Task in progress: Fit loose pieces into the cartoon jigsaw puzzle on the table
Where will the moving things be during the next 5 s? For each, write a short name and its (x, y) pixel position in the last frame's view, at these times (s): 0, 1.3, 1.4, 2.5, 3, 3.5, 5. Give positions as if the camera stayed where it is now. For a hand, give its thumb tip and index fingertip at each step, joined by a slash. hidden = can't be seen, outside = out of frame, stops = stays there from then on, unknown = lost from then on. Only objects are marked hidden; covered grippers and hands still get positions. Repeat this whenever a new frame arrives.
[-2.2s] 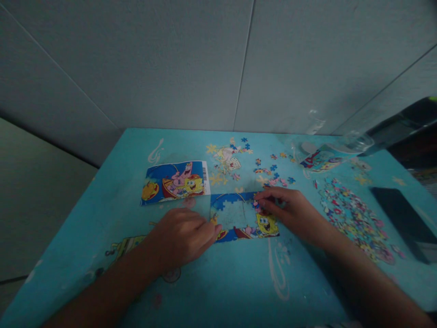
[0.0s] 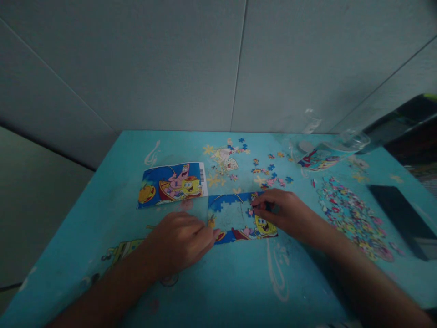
small blue and pink jigsaw piece: (251, 211) (250, 212) (250, 213) (259, 193) (264, 186) (264, 182) (260, 178)
left hand: (215, 234)/(200, 244) (214, 232)/(202, 243) (215, 232)/(202, 243) (216, 233)/(202, 243) (213, 231)/(202, 243) (209, 223)/(199, 235) (189, 264)/(180, 284)
right hand: (257, 211)/(253, 209) (253, 216)/(252, 216) (253, 216)/(252, 216) (262, 194)/(258, 195) (273, 187)/(266, 183) (270, 184)/(264, 180) (266, 183)/(258, 178)

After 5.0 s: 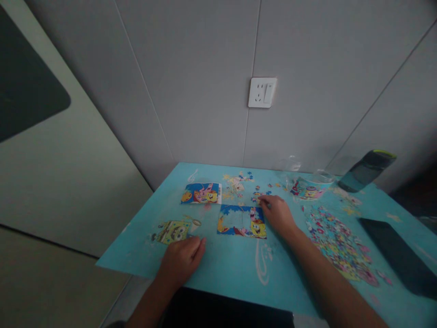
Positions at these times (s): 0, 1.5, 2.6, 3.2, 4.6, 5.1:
small pink jigsaw piece: hidden hidden (243, 223) (242, 191) (245, 225) (244, 221)
left hand: (203, 241)/(195, 255) (228, 237)/(222, 241) (237, 236)/(242, 235) stops
right hand: (263, 202)/(258, 199) (244, 197)/(244, 199) (247, 223)/(244, 227) (247, 189)/(245, 191) (248, 222)/(246, 229) (247, 224)/(244, 226)

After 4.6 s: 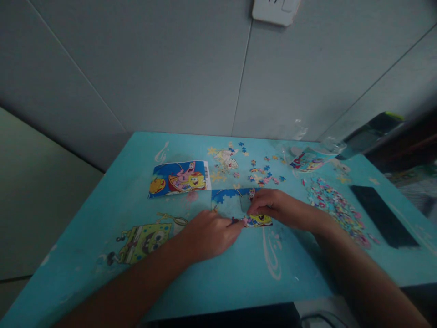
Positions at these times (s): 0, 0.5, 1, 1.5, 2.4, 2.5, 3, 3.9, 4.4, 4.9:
small pink jigsaw piece: (248, 215) (245, 209) hidden hidden (249, 212) (250, 211) (245, 185) hidden hidden hidden
small pink patterned jigsaw piece: hidden hidden hidden hidden hidden hidden hidden hidden (241, 183) (243, 207)
right hand: (253, 212)/(250, 220) (250, 213)/(246, 215) (249, 214)/(244, 214) (249, 211)/(244, 209) (251, 213)/(252, 214) (251, 213)/(252, 214) (247, 186)/(246, 189) (239, 177)/(239, 177) (243, 182)/(244, 183) (245, 207)/(245, 209)

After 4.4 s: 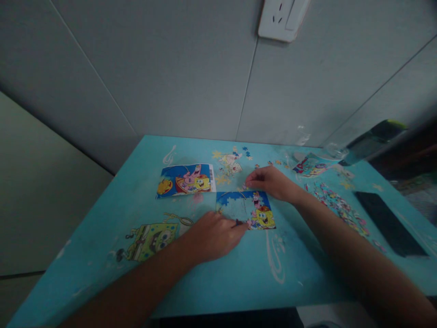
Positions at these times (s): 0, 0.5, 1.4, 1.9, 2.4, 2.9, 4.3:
small pink patterned jigsaw piece: (245, 187) (247, 210) (246, 213) (247, 214) hidden hidden hidden
right hand: (247, 186)/(248, 187) (249, 210)/(249, 212) (253, 213)/(248, 218) (252, 213)/(250, 216) (272, 199)/(269, 200) (261, 215)/(256, 215) (271, 186)/(269, 185)

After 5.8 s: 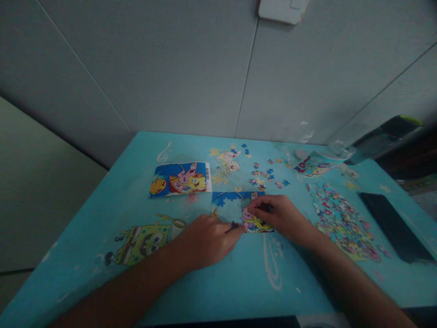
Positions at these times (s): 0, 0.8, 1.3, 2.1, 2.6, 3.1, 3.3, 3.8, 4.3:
small pink and white jigsaw piece: (247, 210) (246, 207) (275, 183) (274, 185) (275, 185) (254, 205) (255, 207) (254, 206) (250, 204)
right hand: (252, 210)/(249, 213) (252, 207)/(248, 208) (281, 183)/(277, 183) (281, 187)/(279, 186) (282, 187)/(280, 184) (256, 204)/(251, 204) (257, 204)/(252, 204) (256, 203)/(252, 203) (254, 206)/(249, 203)

